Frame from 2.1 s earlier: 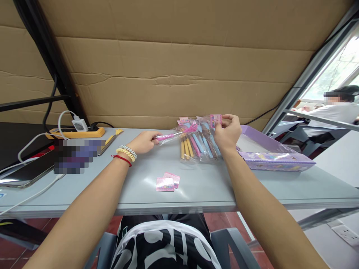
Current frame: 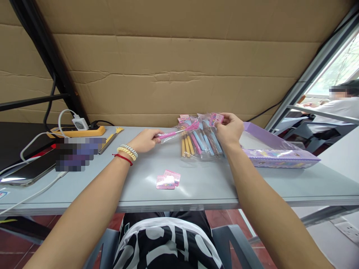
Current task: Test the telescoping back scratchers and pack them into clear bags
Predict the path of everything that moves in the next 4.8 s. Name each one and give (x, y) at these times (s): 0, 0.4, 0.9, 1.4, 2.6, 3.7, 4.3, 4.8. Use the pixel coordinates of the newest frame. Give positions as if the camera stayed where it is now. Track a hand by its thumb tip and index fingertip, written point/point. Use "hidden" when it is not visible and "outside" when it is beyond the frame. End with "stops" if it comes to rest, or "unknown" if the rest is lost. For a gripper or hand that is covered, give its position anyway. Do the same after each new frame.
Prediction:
pink back scratcher in clear bag: (187, 129) (187, 130) (187, 130) (187, 131) (182, 132) stops
right hand: (215, 123)/(216, 116) (214, 127)/(217, 119) (215, 122)/(214, 117) (215, 120)/(215, 118) (207, 124)/(207, 121) (205, 131)/(209, 124) (206, 130)/(205, 126) (203, 126)/(208, 119)

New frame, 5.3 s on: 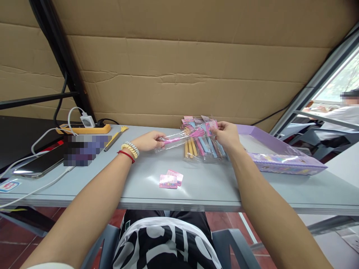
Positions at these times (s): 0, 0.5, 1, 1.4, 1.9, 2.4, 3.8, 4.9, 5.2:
pink back scratcher in clear bag: (187, 135) (183, 108) (201, 110) (194, 111) (178, 120) (201, 123) (203, 136) stops
small stack of pink label cards: (171, 179) (171, 179) (171, 179) (171, 179) (171, 179) (171, 179) (171, 179) (170, 172) (169, 170)
left hand: (168, 147)/(169, 145) (171, 133)/(170, 128) (183, 138)/(183, 132) (187, 140)/(183, 144) (187, 144)/(190, 147) (185, 142)/(186, 142) (174, 156)/(172, 159) stops
right hand: (209, 129)/(211, 129) (202, 127)/(213, 117) (178, 156)/(175, 150) (179, 146)/(192, 153) (185, 147)/(199, 150) (203, 137)/(211, 141) (179, 161)/(182, 159) (172, 179)/(175, 167) (173, 175)/(176, 168)

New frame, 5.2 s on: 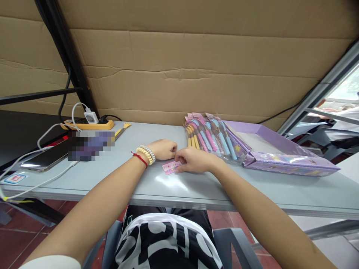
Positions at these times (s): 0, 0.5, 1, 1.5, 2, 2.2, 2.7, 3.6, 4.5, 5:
telescoping back scratcher with yellow claw: (119, 134) (119, 134) (119, 134) (119, 134) (119, 134) (120, 135) (124, 136) (161, 137) (179, 139) (189, 133)
left hand: (177, 155)/(174, 156) (173, 147)/(170, 147) (139, 131)/(130, 128) (135, 132)/(126, 132) (134, 131)/(126, 129) (133, 131)/(126, 129) (138, 135)/(132, 133) (160, 143)/(160, 144) (174, 144)/(174, 145) (174, 142)/(172, 145)
right hand: (176, 172)/(179, 165) (176, 171)/(179, 165) (178, 161)/(180, 156) (180, 156)/(182, 154) (181, 155)/(182, 154) (181, 155)/(182, 154) (181, 155)/(182, 154) (181, 155)/(182, 154) (181, 151)/(177, 139) (190, 130)/(195, 129)

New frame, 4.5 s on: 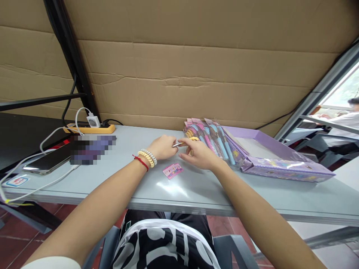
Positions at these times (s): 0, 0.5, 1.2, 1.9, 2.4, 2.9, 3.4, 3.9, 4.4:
telescoping back scratcher with yellow claw: (179, 143) (189, 138) (185, 139) (181, 141) (184, 143) (185, 148) (190, 145) (194, 135) (196, 137)
left hand: (174, 149)/(174, 149) (174, 147)/(172, 149) (173, 147)/(169, 152) (186, 144)/(175, 151) (185, 147)/(175, 152) (187, 150)/(180, 153) (187, 148)/(179, 153) (162, 138)/(156, 143) (150, 142)/(143, 146)
right hand: (180, 155)/(177, 143) (190, 135)/(194, 134) (194, 131)/(201, 127) (187, 137)/(193, 127) (189, 136)/(194, 139) (191, 137)/(200, 145) (200, 136)/(206, 142) (232, 129)/(234, 131) (261, 127)/(269, 128)

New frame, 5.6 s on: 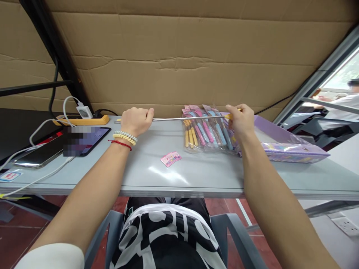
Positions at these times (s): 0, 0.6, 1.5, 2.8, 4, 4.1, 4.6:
telescoping back scratcher with yellow claw: (179, 118) (172, 126) (183, 130) (206, 127) (220, 125) stops
yellow handle sleeve: (119, 120) (128, 122) hidden (169, 125) (174, 133) stops
left hand: (149, 109)/(145, 121) (161, 112)/(155, 124) (183, 130)/(169, 137) (167, 128)/(172, 130) (182, 136)/(173, 140) stops
right hand: (226, 108)/(234, 111) (200, 119)/(206, 127) (191, 125)/(200, 126) (195, 122)/(208, 129) (203, 115)/(195, 129) (201, 116)/(195, 129) (200, 117)/(196, 130)

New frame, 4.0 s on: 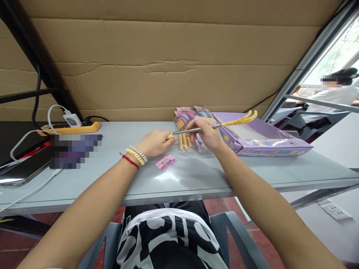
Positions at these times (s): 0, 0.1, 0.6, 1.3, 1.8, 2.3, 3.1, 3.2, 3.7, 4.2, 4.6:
right hand: (193, 118)/(188, 131) (192, 119)/(187, 132) (191, 120)/(189, 132) (190, 121)/(189, 137) (189, 121)/(190, 138) (188, 122)/(188, 138) (191, 120)/(187, 140) (189, 121)/(187, 141) (188, 123)/(187, 142) (186, 124)/(188, 142) (185, 126)/(187, 143)

